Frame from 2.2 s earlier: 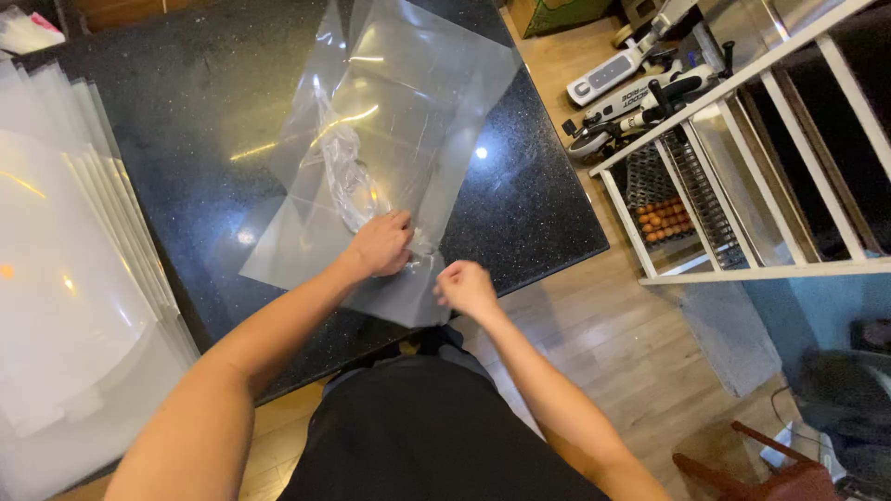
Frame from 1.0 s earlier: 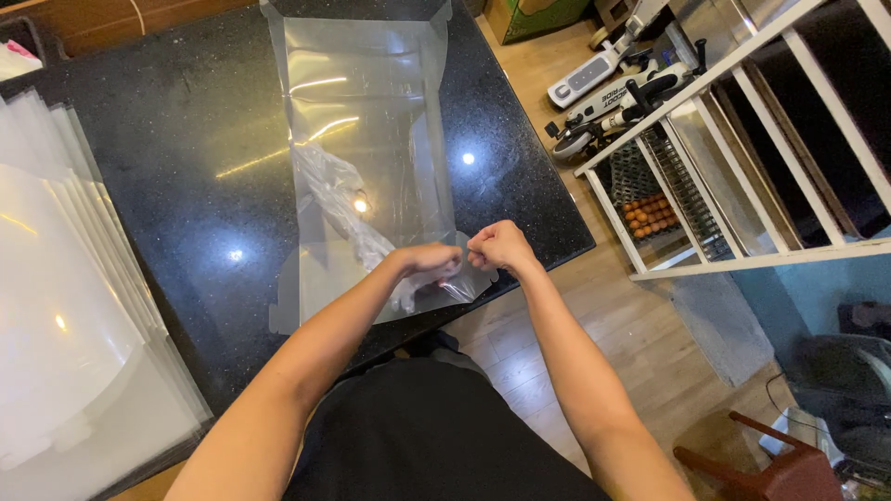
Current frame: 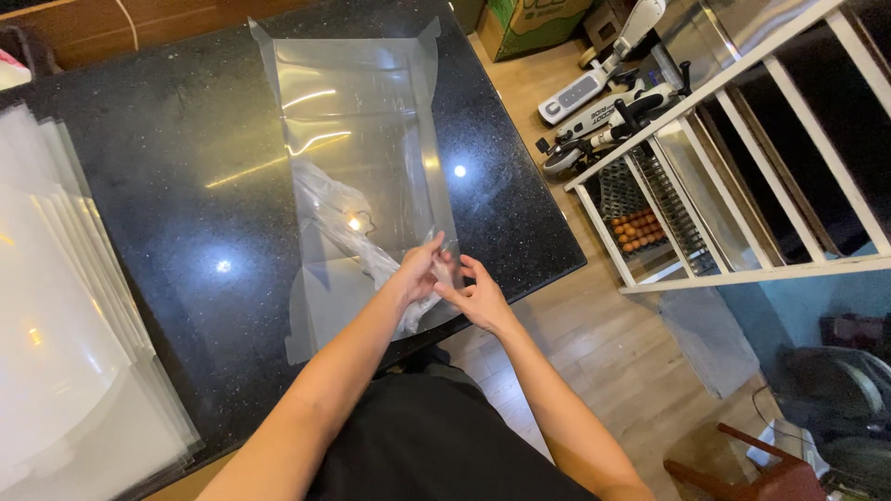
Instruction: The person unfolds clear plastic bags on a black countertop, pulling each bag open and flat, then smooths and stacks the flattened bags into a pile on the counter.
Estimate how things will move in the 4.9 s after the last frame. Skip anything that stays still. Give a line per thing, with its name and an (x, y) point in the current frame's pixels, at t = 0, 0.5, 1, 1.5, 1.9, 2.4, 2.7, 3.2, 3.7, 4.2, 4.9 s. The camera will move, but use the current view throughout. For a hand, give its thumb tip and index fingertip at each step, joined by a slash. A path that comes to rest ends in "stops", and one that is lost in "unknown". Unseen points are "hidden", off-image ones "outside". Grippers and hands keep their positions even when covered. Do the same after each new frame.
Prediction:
clear stiff plastic sheet: (365, 186) (367, 175) (366, 180) (360, 181) (345, 182) (335, 184) (328, 189) (327, 180) (309, 188) (290, 198) (278, 209)
thin crumpled plastic film: (348, 228) (347, 220) (344, 225) (337, 226) (291, 226) (265, 238) (260, 248) (250, 261) (231, 292) (197, 282) (199, 286)
left hand: (442, 232)/(446, 254) (466, 274)/(473, 280) (439, 251)/(440, 258) (449, 266)/(449, 272) (331, 302)/(309, 272) (315, 280)/(301, 270) (304, 264)/(299, 266) (292, 310)/(267, 277) (214, 341)/(135, 322) (201, 360)/(146, 364) (191, 366)/(186, 384)
right hand: (438, 287)/(463, 255) (469, 272)/(469, 254) (452, 283)/(460, 255) (466, 265)/(472, 252) (462, 255)/(462, 239) (335, 303)/(342, 252) (290, 310)/(292, 287) (286, 279)/(279, 275) (255, 281)/(249, 271) (220, 299)/(220, 303) (221, 307)/(220, 317)

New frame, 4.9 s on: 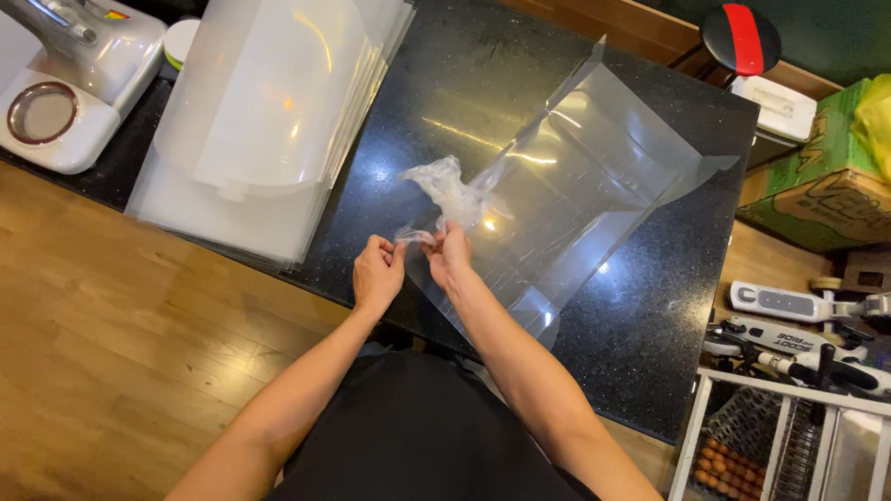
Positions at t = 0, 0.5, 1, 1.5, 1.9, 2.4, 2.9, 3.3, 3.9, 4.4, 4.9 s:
clear stiff plastic sheet: (560, 206) (551, 208) (544, 217) (535, 225) (536, 227) (543, 216) (558, 204) (558, 206) (559, 224) (554, 219) (554, 219)
thin crumpled plastic film: (451, 195) (443, 193) (446, 199) (446, 198) (447, 198) (442, 197) (439, 199) (441, 204) (503, 222) (485, 234) (497, 250)
left hand: (404, 245)/(388, 251) (408, 241)/(391, 251) (405, 250)/(393, 255) (406, 248)/(390, 259) (403, 247)/(389, 258) (389, 256)/(387, 260) (398, 263)/(389, 265) (400, 266)/(385, 265) (478, 280)/(478, 265) (479, 251)/(463, 194) (484, 255)/(488, 248)
right hand: (447, 221)/(439, 226) (425, 224)/(423, 229) (426, 236)/(429, 231) (432, 225)/(433, 229) (439, 218)/(441, 228) (447, 223)/(450, 229) (443, 228)/(445, 224) (446, 230)/(447, 228) (511, 217)/(504, 206) (480, 229)/(464, 230) (515, 228)/(484, 218)

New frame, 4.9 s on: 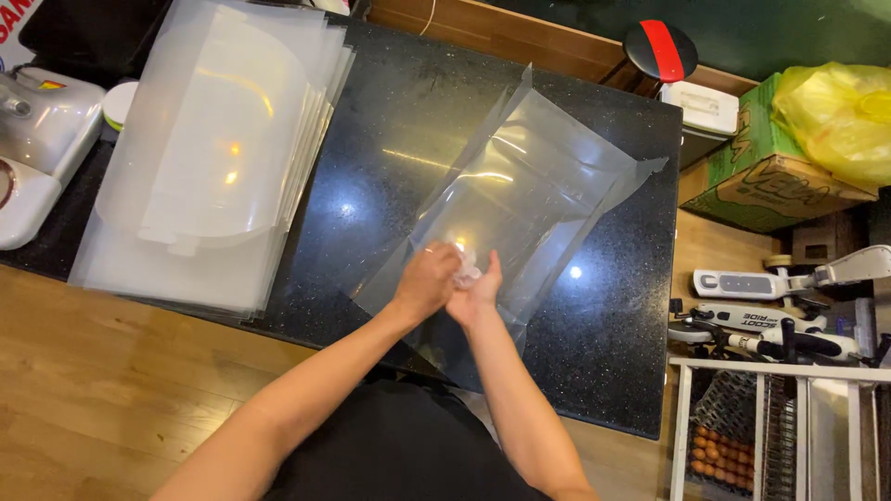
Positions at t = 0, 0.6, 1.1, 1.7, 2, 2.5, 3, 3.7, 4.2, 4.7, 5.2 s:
clear stiff plastic sheet: (504, 223) (504, 223) (504, 223) (473, 234) (483, 258) (553, 278) (586, 296) (556, 313) (501, 316) stops
thin crumpled plastic film: (465, 270) (416, 270) (370, 270) (407, 291) (428, 303) (469, 327) (527, 339) (490, 381) (458, 304) (447, 289) (443, 283)
left hand: (453, 275)/(456, 269) (456, 289)/(460, 264) (364, 244)/(368, 264) (286, 267)/(289, 296) (329, 270)/(336, 258) (497, 336)/(509, 303) (546, 369)/(554, 344) (503, 429)/(499, 400) (482, 319)/(471, 313) (469, 306)/(464, 301) (473, 300)/(459, 298)
right hand: (480, 248)/(450, 240) (445, 257)/(427, 258) (409, 261)/(345, 292) (336, 303)/(368, 296) (394, 322)/(401, 325) (529, 368)/(513, 365) (530, 381)/(525, 381) (563, 312)/(548, 312) (498, 311)/(469, 309) (493, 294)/(468, 300) (490, 293)/(469, 301)

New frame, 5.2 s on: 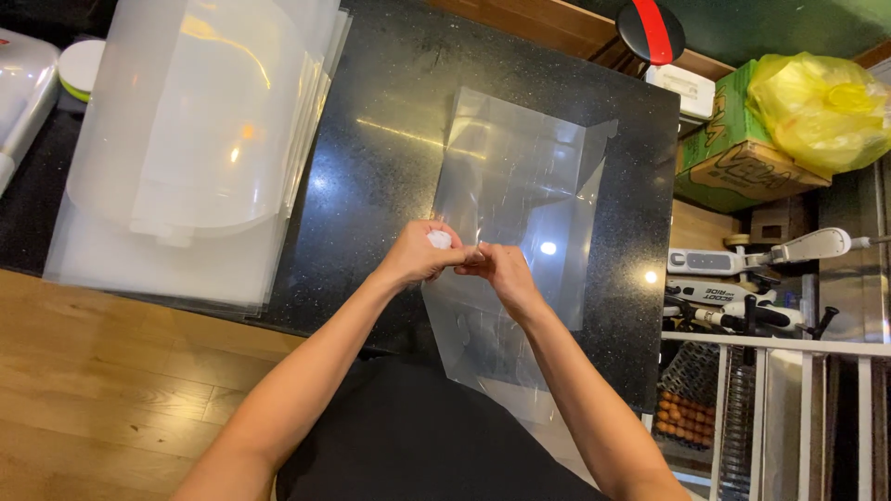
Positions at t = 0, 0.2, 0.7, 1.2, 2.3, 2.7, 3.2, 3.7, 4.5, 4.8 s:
clear stiff plastic sheet: (512, 250) (511, 250) (512, 248) (523, 231) (581, 187) (542, 157) (498, 103) (529, 144) (473, 197) (477, 194)
thin crumpled plastic film: (439, 241) (436, 243) (422, 238) (458, 197) (545, 204) (540, 201) (569, 148) (576, 132) (594, 98) (605, 76)
left hand: (473, 251)/(457, 253) (470, 251)/(457, 252) (442, 239)/(434, 240) (427, 248)/(426, 230) (561, 232)/(564, 194) (575, 240)/(556, 223) (590, 146)/(587, 135) (629, 99)/(668, 104) (656, 63)/(676, 70) (666, 43)/(646, 70)
right hand: (485, 243)/(464, 256) (484, 241)/(461, 254) (497, 222)/(475, 241) (568, 172)/(544, 197) (711, 117)/(676, 133) (689, 76)/(652, 91) (651, 257)/(697, 139) (753, 83)/(783, 21) (714, 41)/(687, 34) (702, 41)/(680, 31)

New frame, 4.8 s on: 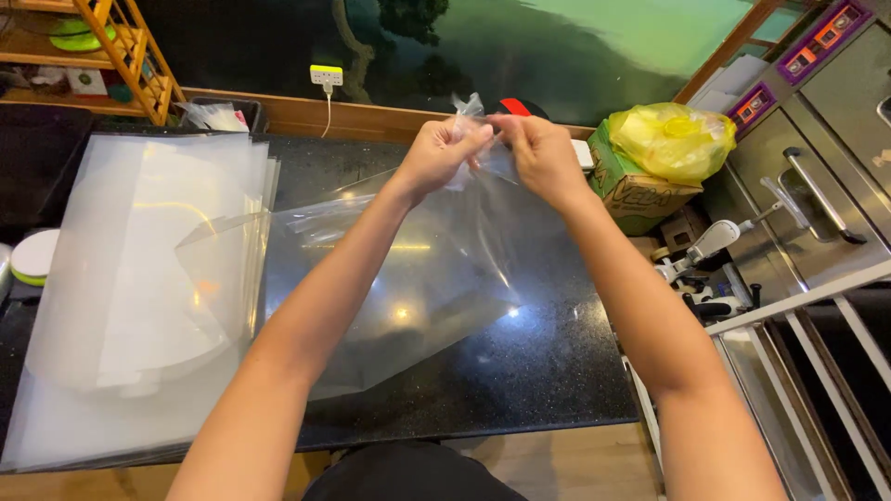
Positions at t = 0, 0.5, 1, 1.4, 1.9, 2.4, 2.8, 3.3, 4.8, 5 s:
clear stiff plastic sheet: (397, 271) (432, 266) (446, 227) (461, 218) (447, 206) (448, 203) (416, 184) (434, 261) (357, 161) (333, 130)
thin crumpled plastic film: (459, 160) (445, 259) (373, 253) (365, 242) (332, 232) (328, 243) (323, 216) (342, 227) (404, 59) (396, 45)
left hand: (487, 129)/(486, 149) (495, 264)/(473, 237) (366, 318)/(366, 317) (321, 293)/(330, 283) (280, 273)/(316, 245) (315, 248)/(296, 253) (316, 185)/(289, 228) (316, 175)/(286, 149) (397, 67)/(384, 72) (373, 64)/(373, 71)
right hand: (508, 122)/(496, 120) (536, 124)/(523, 112) (615, 119)/(602, 123) (629, 129)/(615, 134) (623, 106)/(609, 112) (643, 92)/(626, 93) (710, 150)/(681, 156) (654, 284)/(633, 285) (437, 69)/(456, 50) (433, 57)/(474, 70)

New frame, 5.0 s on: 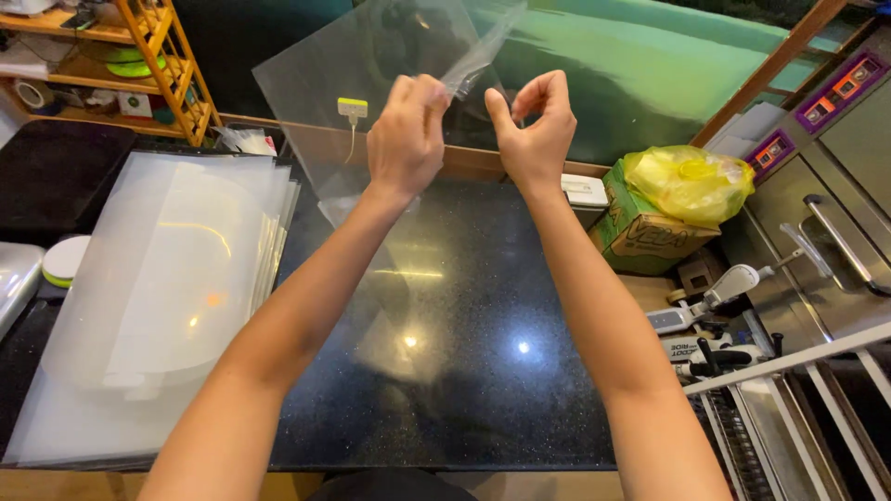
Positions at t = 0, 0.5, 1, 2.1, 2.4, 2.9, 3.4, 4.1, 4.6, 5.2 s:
clear stiff plastic sheet: (397, 146) (455, 143) (484, 136) (531, 158) (518, 155) (535, 138) (495, 186) (426, 266) (450, 286) (439, 285)
thin crumpled plastic film: (462, 77) (396, 134) (337, 153) (358, 325) (327, 293) (381, 351) (358, 405) (286, 414) (234, 344) (364, 294)
left hand: (441, 91)/(439, 97) (361, 69)/(367, 98) (280, 159)/(261, 162) (329, 322)/(293, 332) (291, 309)/(276, 316) (380, 344)/(349, 340) (327, 395)/(345, 372) (286, 407)/(281, 389) (118, 315)/(191, 347) (385, 291)/(383, 254)
right hand: (491, 89)/(526, 102) (540, 110)/(568, 129) (650, 32)/(675, 43) (661, 29)/(679, 15) (667, 31)/(684, 23) (691, 18)/(709, 18) unknown

